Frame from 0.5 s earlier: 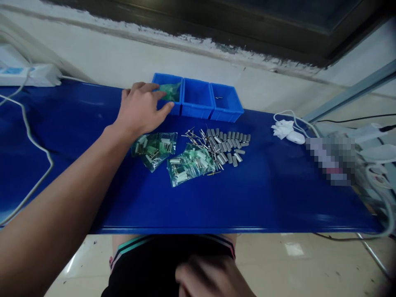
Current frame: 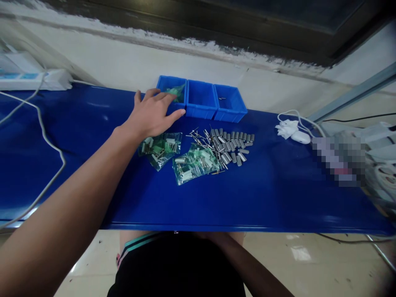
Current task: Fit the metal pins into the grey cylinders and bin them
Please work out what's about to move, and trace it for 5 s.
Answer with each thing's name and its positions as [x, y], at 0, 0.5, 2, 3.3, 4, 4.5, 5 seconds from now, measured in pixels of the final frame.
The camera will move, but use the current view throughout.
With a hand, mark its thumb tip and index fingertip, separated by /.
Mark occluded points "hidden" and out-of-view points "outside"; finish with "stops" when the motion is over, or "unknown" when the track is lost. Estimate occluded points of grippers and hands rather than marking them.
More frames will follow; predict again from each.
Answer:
green plastic bag of parts: [147, 146] [147, 146] [189, 104] [169, 85] [167, 91] [167, 88] [162, 76]
left hand: [185, 115]/[181, 101] [183, 94]/[173, 69] [196, 106]/[185, 106] [171, 92]/[166, 93] [171, 94]/[166, 90] [169, 94]/[168, 89] [169, 85]/[154, 92]
right hand: [192, 226]/[189, 231] [166, 294]/[141, 289] [190, 105]/[190, 96] [198, 160]/[199, 161] [194, 144]/[197, 144] [193, 145]/[197, 146] [194, 147]/[198, 147]

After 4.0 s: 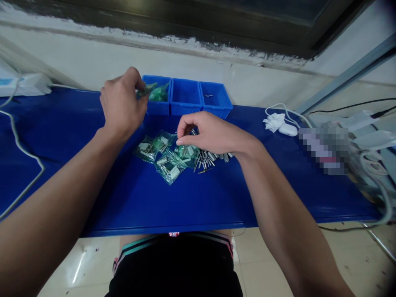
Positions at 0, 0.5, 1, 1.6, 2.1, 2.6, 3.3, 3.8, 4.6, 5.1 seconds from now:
green plastic bag of parts: [147, 90] [147, 87] [140, 74] [140, 79] [144, 77] [160, 92] [160, 92] [160, 92] hidden hidden
green plastic bag of parts: [187, 154] [187, 154] [187, 154] [187, 154] [187, 154] [187, 154] [187, 154] [186, 150] [183, 101] [179, 100]
left hand: [151, 93]/[146, 89] [150, 93]/[148, 88] [148, 83]/[133, 91] [153, 83]/[131, 90] [151, 83]/[135, 94] [152, 98]/[157, 90] [164, 110]/[160, 95] [163, 98]/[159, 91] [181, 102]/[172, 114] [183, 102]/[172, 113]
right hand: [176, 142]/[180, 142] [175, 143]/[180, 144] [176, 145]/[181, 145] [176, 145]/[181, 146] [175, 146]/[179, 147] [176, 146]/[180, 147] [176, 146]/[180, 147] [174, 136]/[180, 136] [184, 95]/[189, 91] [178, 99]/[183, 103]

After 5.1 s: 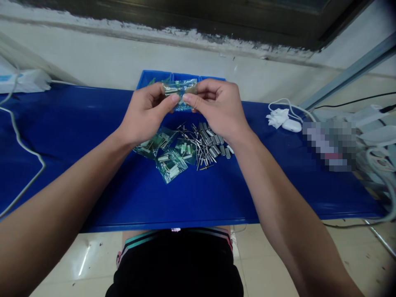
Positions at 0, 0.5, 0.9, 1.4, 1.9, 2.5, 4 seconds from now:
green plastic bag of parts: [180, 93] [168, 83] [159, 88] [159, 88] hidden hidden hidden
green plastic bag of parts: [164, 138] [164, 138] [164, 138] [164, 138] [175, 110] [173, 94] [158, 88]
left hand: [184, 96]/[173, 108] [169, 83]/[163, 97] [151, 95]/[153, 86] [166, 104]/[160, 90] [179, 96]/[176, 82] [184, 105]/[176, 98] [164, 98]/[161, 79]
right hand: [179, 92]/[184, 97] [179, 96]/[181, 102] [175, 140]/[171, 135] [166, 137]/[165, 127] [178, 98]/[176, 89] [172, 91]/[175, 99] [161, 138]/[167, 148]

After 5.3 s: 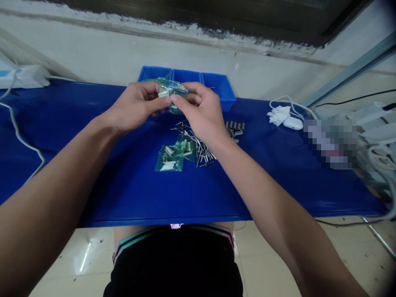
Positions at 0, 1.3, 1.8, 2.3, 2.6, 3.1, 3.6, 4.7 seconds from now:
green plastic bag of parts: [171, 93] [171, 94] [167, 93] [166, 94] [166, 94] [168, 92] [144, 62] [155, 76]
left hand: [181, 101]/[170, 106] [183, 107]/[172, 101] [177, 100]/[163, 99] [178, 94]/[164, 100] [177, 99]/[166, 97] [176, 97]/[166, 98] [146, 63]/[148, 61] [165, 101]/[166, 88]
right hand: [171, 96]/[174, 91] [177, 101]/[175, 108] [172, 96]/[171, 107] [170, 95]/[174, 106] [170, 93]/[172, 98] [170, 90]/[179, 108] [166, 110]/[168, 103] [179, 132]/[164, 138]

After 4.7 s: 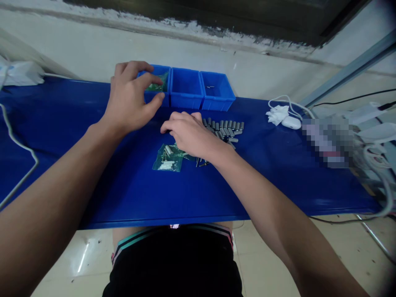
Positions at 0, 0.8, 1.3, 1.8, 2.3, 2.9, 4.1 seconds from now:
thin metal pin: hidden [181, 92] [197, 88] [211, 84] [224, 81] [211, 84] [211, 84]
left hand: [164, 99]/[164, 86] [174, 93]/[171, 103] [175, 100]/[170, 107] [173, 98]/[173, 108] [181, 116]/[180, 118] [176, 128]/[179, 126] [174, 111]/[179, 113]
right hand: [178, 131]/[162, 137] [185, 65]/[183, 75] [178, 91]/[172, 80] [181, 102]/[161, 91] [229, 66]/[233, 87] [172, 138]/[180, 134] [167, 154]/[160, 156]

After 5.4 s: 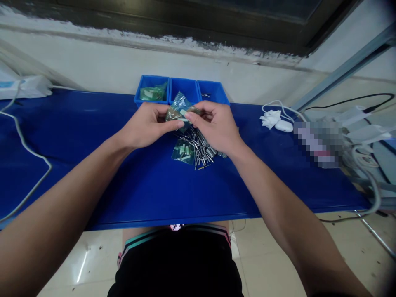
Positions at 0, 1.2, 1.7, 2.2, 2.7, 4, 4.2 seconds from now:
green plastic bag of parts: [180, 112] [161, 89] [158, 91] [158, 91] [158, 91] hidden hidden
green plastic bag of parts: [183, 152] [185, 152] [185, 148] [185, 127] [184, 114] [162, 98] hidden
left hand: [188, 123]/[182, 124] [167, 93]/[161, 88] [172, 95]/[164, 78] [189, 113]/[181, 118] [187, 117]/[180, 112] [171, 103]/[176, 98] [176, 106]/[179, 104]
right hand: [182, 111]/[186, 120] [182, 161]/[181, 154] [185, 154]/[185, 153] [188, 134]/[181, 123] [184, 127]/[177, 98] [186, 144]/[178, 149] [186, 142]/[176, 148]

